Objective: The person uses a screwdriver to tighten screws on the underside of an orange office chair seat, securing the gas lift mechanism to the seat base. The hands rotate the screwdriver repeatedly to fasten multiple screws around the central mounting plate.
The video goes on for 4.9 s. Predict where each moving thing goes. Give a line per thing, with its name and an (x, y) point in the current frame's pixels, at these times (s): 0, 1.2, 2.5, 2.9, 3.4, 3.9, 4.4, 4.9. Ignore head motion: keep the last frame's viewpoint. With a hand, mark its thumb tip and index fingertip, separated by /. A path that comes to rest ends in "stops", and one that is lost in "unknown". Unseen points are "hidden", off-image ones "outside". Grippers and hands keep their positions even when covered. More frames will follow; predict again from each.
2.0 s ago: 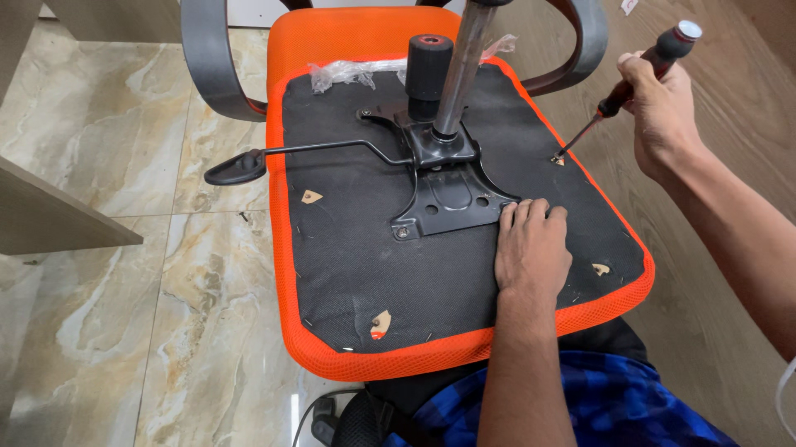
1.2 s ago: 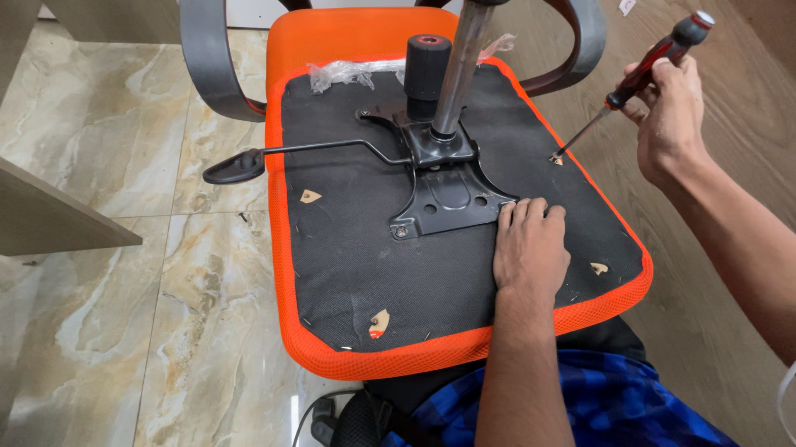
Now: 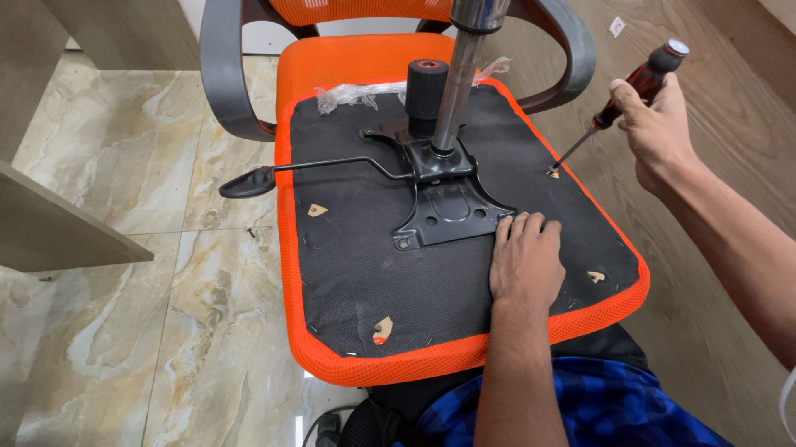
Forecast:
red and black screwdriver: (624, 103) (623, 104) (624, 105) (623, 105) (628, 103) (623, 105) (629, 99) (578, 161)
left hand: (548, 253)/(553, 226) (549, 251)/(554, 226) (553, 256)/(554, 227) (552, 256)/(555, 226) (549, 252)/(554, 227) (550, 255)/(554, 226) (550, 249)/(553, 220) (560, 202)/(548, 168)
right hand: (615, 83)/(630, 82) (634, 71)/(638, 89) (643, 73)/(650, 60) (633, 69)/(646, 71) (673, 59)/(654, 60) (630, 69)/(639, 73) (664, 71)/(672, 48) (616, 126)/(600, 127)

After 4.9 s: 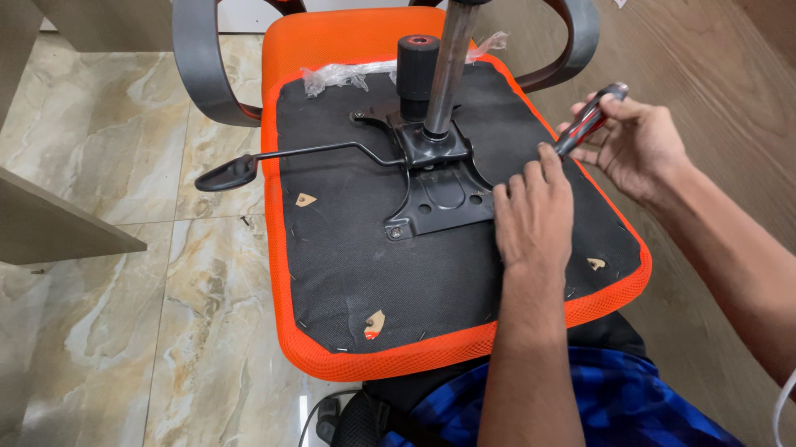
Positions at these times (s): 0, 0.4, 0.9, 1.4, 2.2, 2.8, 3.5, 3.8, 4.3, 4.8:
red and black screwdriver: (571, 139) (518, 170) (518, 174) stops
left hand: (552, 183)/(540, 148) (501, 200)/(494, 197) stops
right hand: (611, 100)/(594, 102) (558, 137)/(555, 132) (552, 153)/(539, 140) (552, 152)/(543, 133) (561, 151)/(553, 143) (566, 153)/(559, 149) (561, 155)/(555, 147) (560, 153)/(560, 148) (554, 154)/(556, 138) (565, 152)/(555, 147)

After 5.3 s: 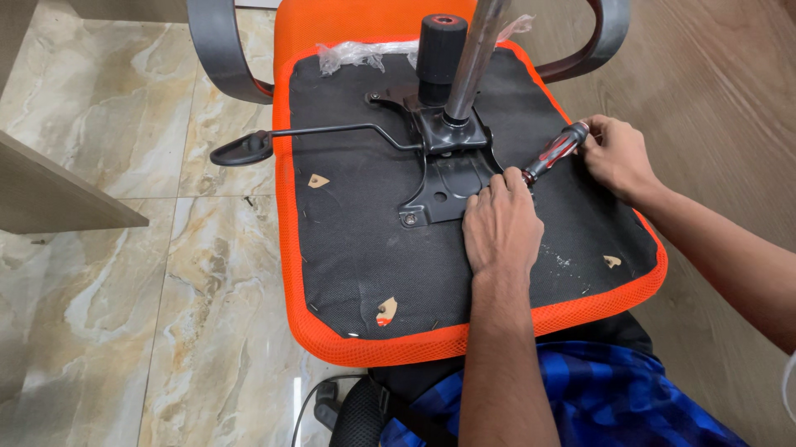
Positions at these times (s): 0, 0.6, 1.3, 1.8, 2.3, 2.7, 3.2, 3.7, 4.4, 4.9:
red and black screwdriver: (536, 168) (529, 151) (528, 157) (501, 156) (567, 101) (564, 110) (583, 117) (579, 119) (579, 123) (591, 122)
small dark screw: hidden hidden hidden hidden hidden (514, 191) (532, 207) (531, 206) hidden hidden
left hand: (521, 193)/(514, 191) (519, 173)/(500, 172) (510, 184)/(498, 151) (485, 178)/(469, 163) (422, 184)/(414, 183) (443, 187)/(446, 194) (499, 195)/(497, 171) (509, 183)/(506, 185) (550, 183)/(545, 171) (591, 154)/(564, 146)
right hand: (585, 136)/(580, 136) (548, 149)/(544, 143) (512, 154)/(510, 160) (513, 175)/(485, 142) (595, 76)/(568, 90) (582, 79)/(562, 78) (594, 96)/(574, 92) (589, 102)/(570, 98) (559, 111)/(569, 98) (585, 106)/(597, 92)

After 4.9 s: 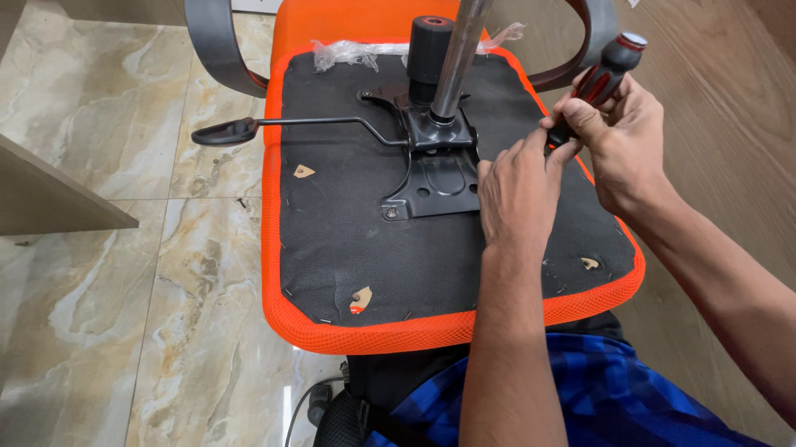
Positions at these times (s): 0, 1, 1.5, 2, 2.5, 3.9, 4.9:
left hand: (571, 147)/(546, 140) (574, 141)/(548, 129) (569, 139)/(552, 124) (573, 131)/(548, 106) (571, 137)/(540, 121) (570, 137)/(539, 132) (569, 126)/(547, 118)
right hand: (564, 100)/(576, 87) (571, 91)/(581, 74) (581, 91)/(579, 62) (587, 91)/(578, 58) (574, 102)/(571, 77) (553, 109)/(553, 96) (586, 97)/(574, 77)

